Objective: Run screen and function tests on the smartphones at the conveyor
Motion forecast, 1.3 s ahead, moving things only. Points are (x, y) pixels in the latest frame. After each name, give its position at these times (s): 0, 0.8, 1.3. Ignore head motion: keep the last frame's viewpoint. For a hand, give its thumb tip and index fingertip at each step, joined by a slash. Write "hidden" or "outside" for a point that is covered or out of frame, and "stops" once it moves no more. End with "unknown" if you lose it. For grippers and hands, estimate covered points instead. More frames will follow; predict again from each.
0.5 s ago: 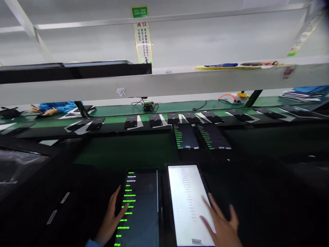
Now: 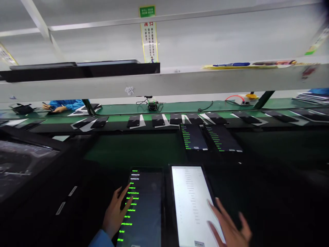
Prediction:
right hand: (208, 223)/(208, 203) (193, 215)/(193, 194) (188, 199)/(187, 182)

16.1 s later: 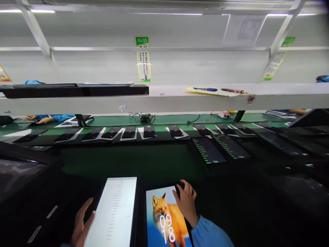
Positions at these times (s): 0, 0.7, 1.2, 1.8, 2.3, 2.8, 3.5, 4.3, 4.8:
black touchscreen tablet: (168, 222) (168, 221) (169, 213) (191, 220) stops
right hand: (176, 189)/(176, 187) (179, 189)/(177, 186) (172, 186)/(176, 170) (181, 188)/(186, 177) (187, 220)/(191, 195) (217, 239)/(220, 217) (198, 234)/(197, 210) (197, 229)/(194, 207) (185, 230)/(183, 206)

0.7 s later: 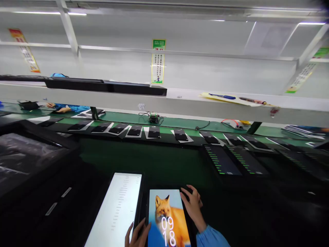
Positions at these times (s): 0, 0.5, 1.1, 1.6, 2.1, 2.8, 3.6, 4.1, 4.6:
black touchscreen tablet: (169, 223) (171, 214) (194, 227) stops
right hand: (182, 193)/(181, 190) (176, 189)/(181, 174) (185, 192)/(191, 183) (189, 225)/(195, 202) outside/(224, 230) (199, 242)/(200, 217) (199, 237)/(197, 214) (186, 235)/(186, 211) (198, 246)/(197, 233)

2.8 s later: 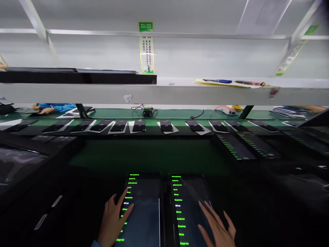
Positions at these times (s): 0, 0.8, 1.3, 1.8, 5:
right hand: (200, 227)/(200, 204) (199, 222)/(197, 202) (187, 223)/(186, 201) (199, 233)/(197, 221) (250, 204)/(250, 207)

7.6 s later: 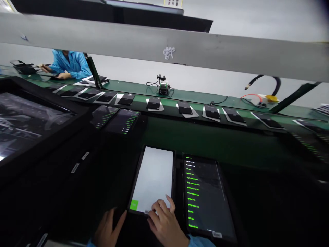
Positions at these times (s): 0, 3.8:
right hand: (150, 214)/(150, 217) (139, 232)/(132, 223)

